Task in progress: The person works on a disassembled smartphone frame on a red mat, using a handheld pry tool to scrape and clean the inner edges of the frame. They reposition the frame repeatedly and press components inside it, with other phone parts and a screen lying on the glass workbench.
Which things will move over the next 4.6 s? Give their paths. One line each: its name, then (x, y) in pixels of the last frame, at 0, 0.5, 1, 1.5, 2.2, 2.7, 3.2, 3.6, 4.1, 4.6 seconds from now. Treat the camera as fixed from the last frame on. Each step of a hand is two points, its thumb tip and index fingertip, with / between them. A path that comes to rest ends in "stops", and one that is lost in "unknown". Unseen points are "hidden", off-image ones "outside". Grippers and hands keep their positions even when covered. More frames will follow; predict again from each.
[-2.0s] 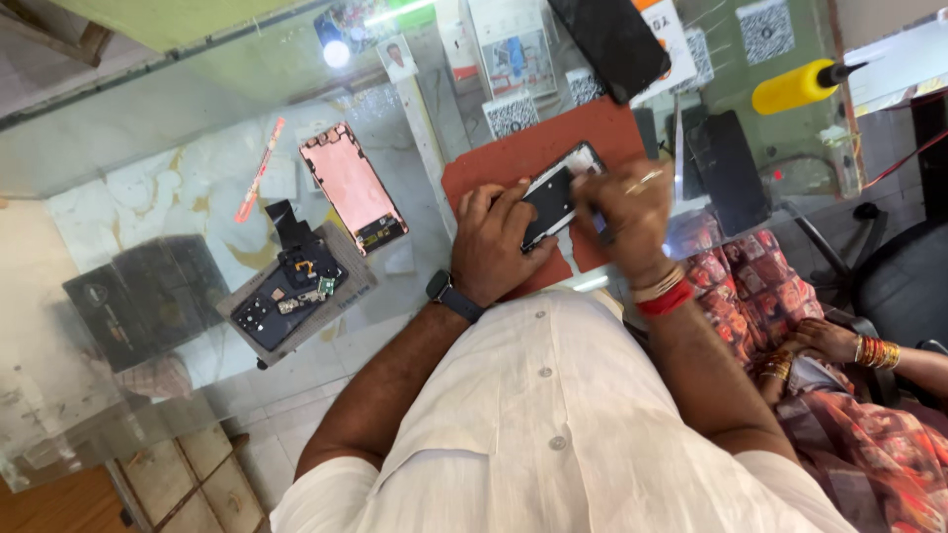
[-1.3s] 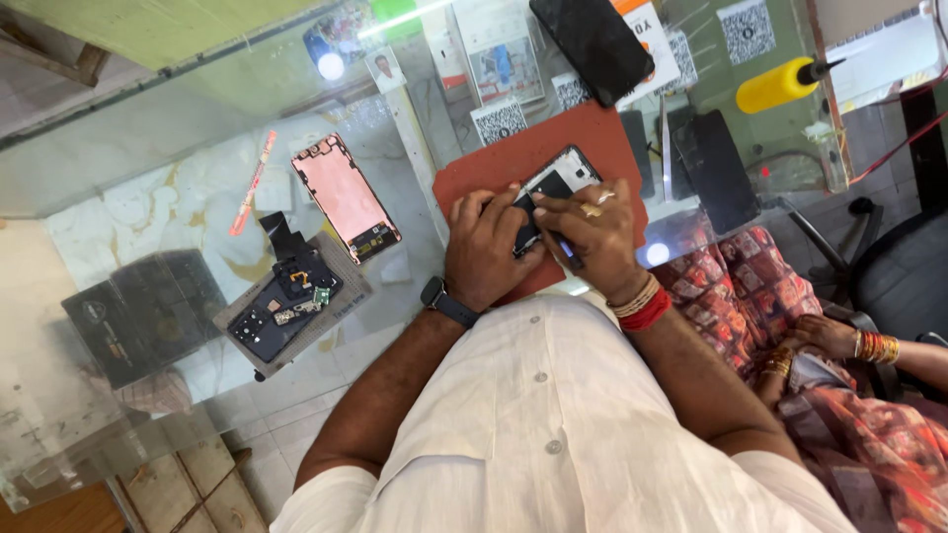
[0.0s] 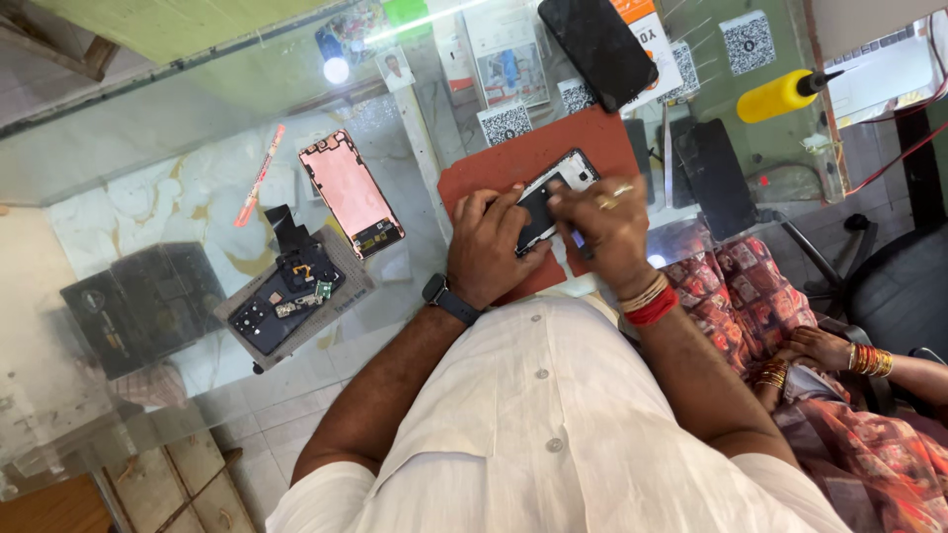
black and silver smartphone frame: (541, 206) (540, 206) (558, 201) (567, 198) (542, 207) (547, 201) stops
pry tool with dark blue handle: (573, 231) (599, 216) (642, 199) (648, 197) (578, 224) (594, 207) (596, 206) stops
left hand: (542, 244)/(524, 224) (542, 240)/(526, 215) (551, 180)/(537, 182) (558, 196)/(548, 182) (544, 244)/(524, 188) (548, 239)/(532, 183) stops
right hand: (559, 214)/(554, 204) (577, 199)/(592, 193) (626, 184)/(628, 187) (627, 189)/(628, 179) (566, 213)/(570, 206) (583, 196)/(586, 186) (582, 198)/(588, 194) (580, 198)/(585, 191) (584, 192)/(587, 186) (587, 194)/(592, 189)

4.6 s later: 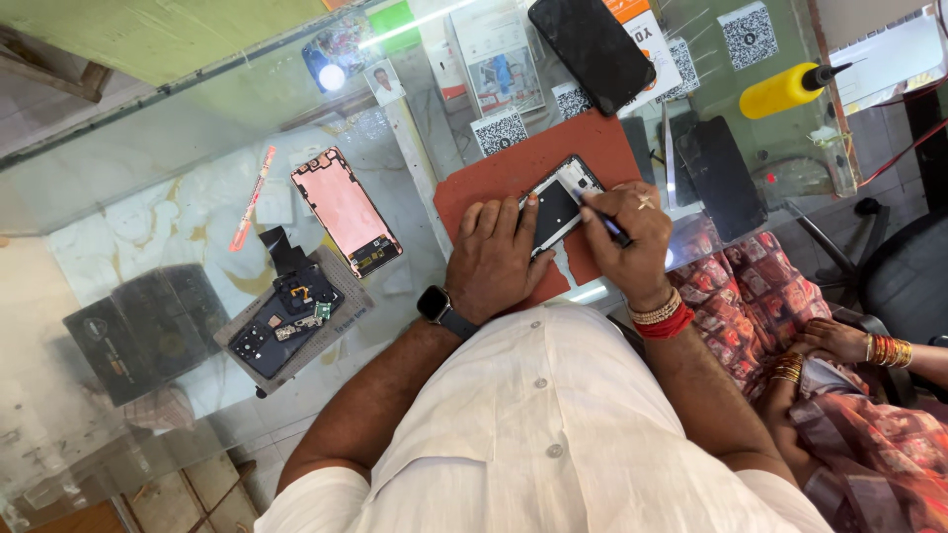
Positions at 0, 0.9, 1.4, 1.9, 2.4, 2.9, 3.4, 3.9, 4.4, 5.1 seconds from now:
black and silver smartphone frame: (548, 213) (545, 212) (540, 239) stops
pry tool with dark blue handle: (600, 215) (608, 206) (596, 226) (580, 224) (575, 230) (579, 230) stops
left hand: (549, 254)/(530, 198) (553, 251)/(530, 183) (553, 274)/(524, 194) stops
right hand: (585, 208)/(590, 203) (593, 196)/(599, 193) (577, 215)/(584, 206) (557, 214)/(566, 204) (557, 207)/(569, 204) (556, 214)/(567, 210) (556, 217)/(566, 209) (556, 218)/(566, 212) (555, 217)/(567, 210) (560, 209)/(571, 206)

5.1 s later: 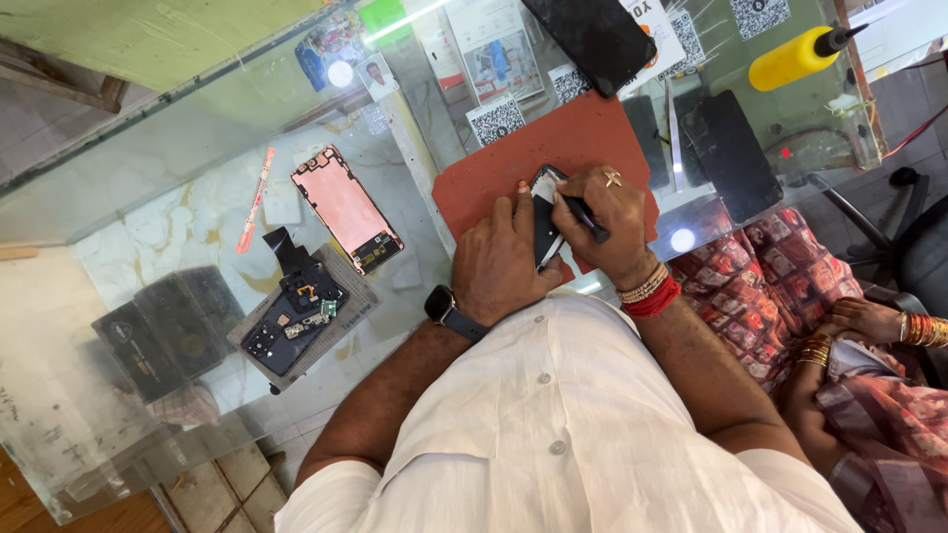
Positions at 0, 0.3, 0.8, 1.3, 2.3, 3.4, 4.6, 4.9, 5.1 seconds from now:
pry tool with dark blue handle: (578, 209) (575, 212) (579, 211) (627, 198) (562, 192) (636, 136) (578, 191) (552, 199) (551, 197)
left hand: (557, 264)/(522, 185) (558, 262)/(521, 184) (557, 265)/(521, 185) (554, 261)/(522, 185) (551, 261)/(522, 186) (534, 214)/(517, 213) (513, 214)/(507, 207) (514, 212)/(508, 205) (513, 214)/(504, 198)
right hand: (556, 194)/(567, 191) (554, 200)/(564, 195) (556, 197)/(566, 192) (597, 172)/(596, 181) (553, 179)/(555, 164) (623, 130)/(633, 137) (559, 194)/(559, 185) (526, 202)/(534, 189) (527, 199)/(532, 185)

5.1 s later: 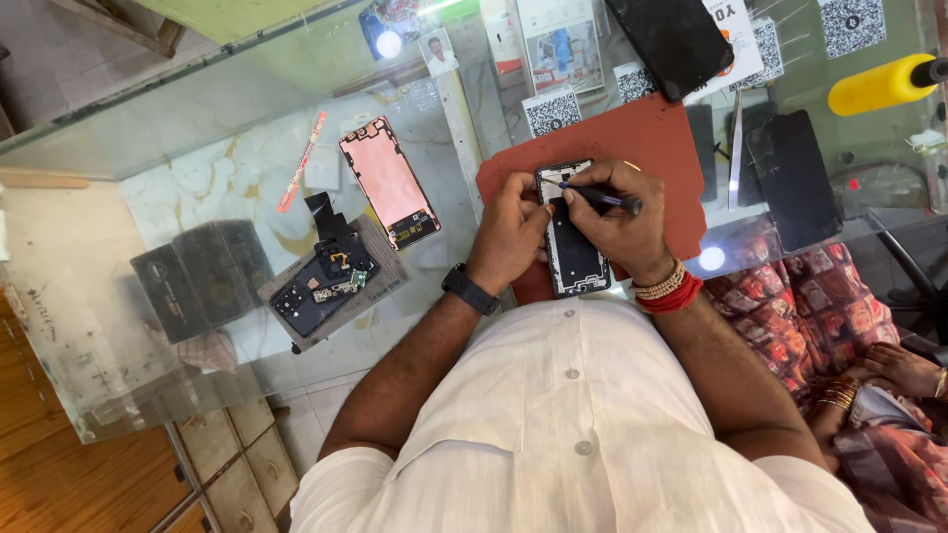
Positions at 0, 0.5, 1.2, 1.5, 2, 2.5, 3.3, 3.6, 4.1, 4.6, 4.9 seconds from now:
pry tool with dark blue handle: (594, 194) (592, 192) (592, 191) (594, 190) (589, 198) (582, 214) (575, 220) (584, 215) (610, 212) (573, 215) (610, 207)
right hand: (568, 193)/(576, 180) (568, 192)/(576, 180) (565, 192)/(573, 178) (568, 190)/(576, 179) (563, 194)/(572, 184) (554, 202)/(566, 194) (554, 197)/(566, 195) (562, 194)/(577, 195) (588, 187)/(605, 188) (547, 204)/(559, 198) (591, 183)/(603, 183)

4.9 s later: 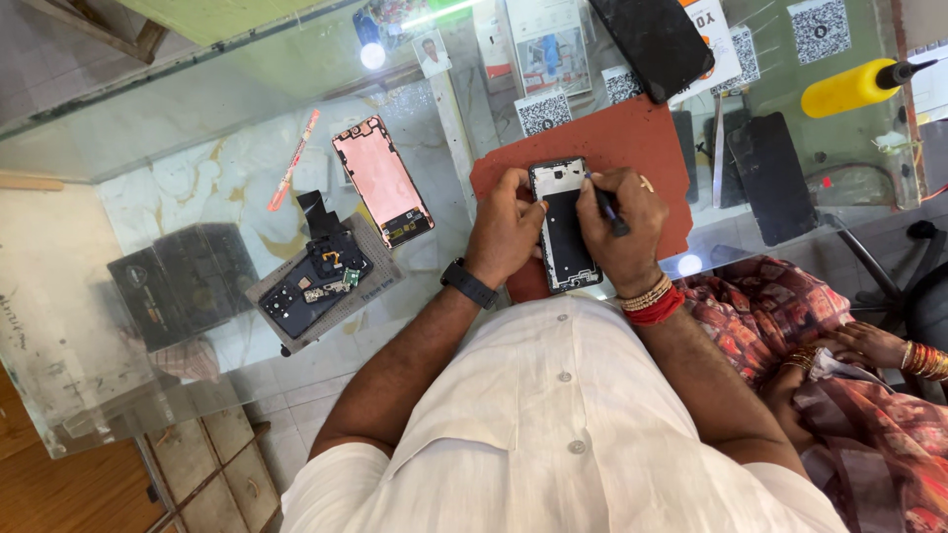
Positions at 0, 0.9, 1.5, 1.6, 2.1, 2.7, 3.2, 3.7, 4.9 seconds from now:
pry tool with dark blue handle: (604, 204) (583, 198) (611, 207) (585, 216) (574, 220) (575, 218) (575, 214) (580, 214) (585, 204)
right hand: (585, 181)/(598, 180) (556, 190)/(567, 182) (587, 187)/(599, 184) (564, 209)/(572, 198) (552, 212)/(559, 203) (553, 209)/(560, 202) (551, 208)/(562, 200) (555, 207)/(564, 199) (562, 200)/(569, 189)

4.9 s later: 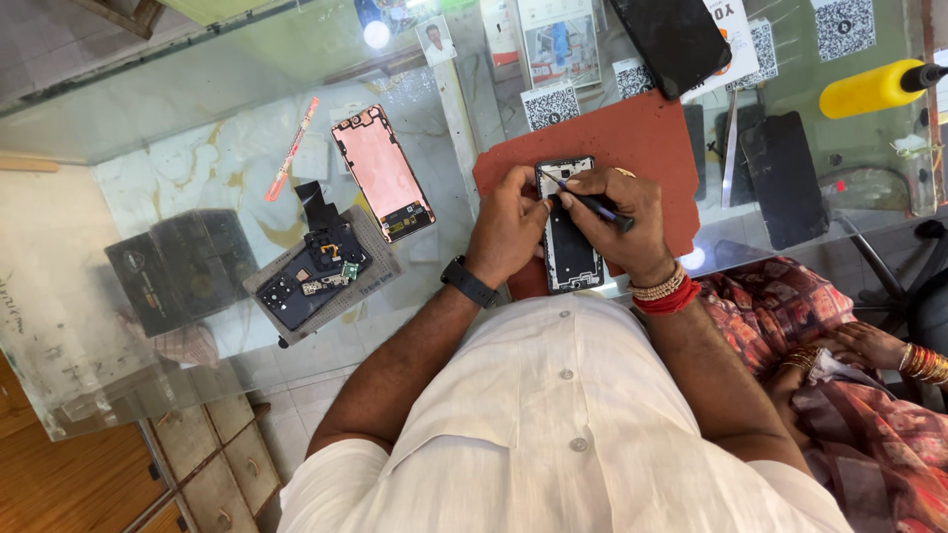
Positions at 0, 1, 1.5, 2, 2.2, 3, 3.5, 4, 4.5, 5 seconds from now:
pry tool with dark blue handle: (590, 203) (597, 190) (596, 194) (594, 191) (596, 195) (593, 191) (600, 203) (582, 216) (578, 184) (590, 209)
right hand: (566, 199)/(573, 187) (570, 186)/(576, 178) (567, 191)/(577, 186) (566, 190)/(576, 181) (566, 191)/(577, 184) (566, 190)/(577, 179) (571, 199)/(581, 197) (553, 209)/(552, 191) (559, 187)/(555, 168) (565, 204)/(575, 194)

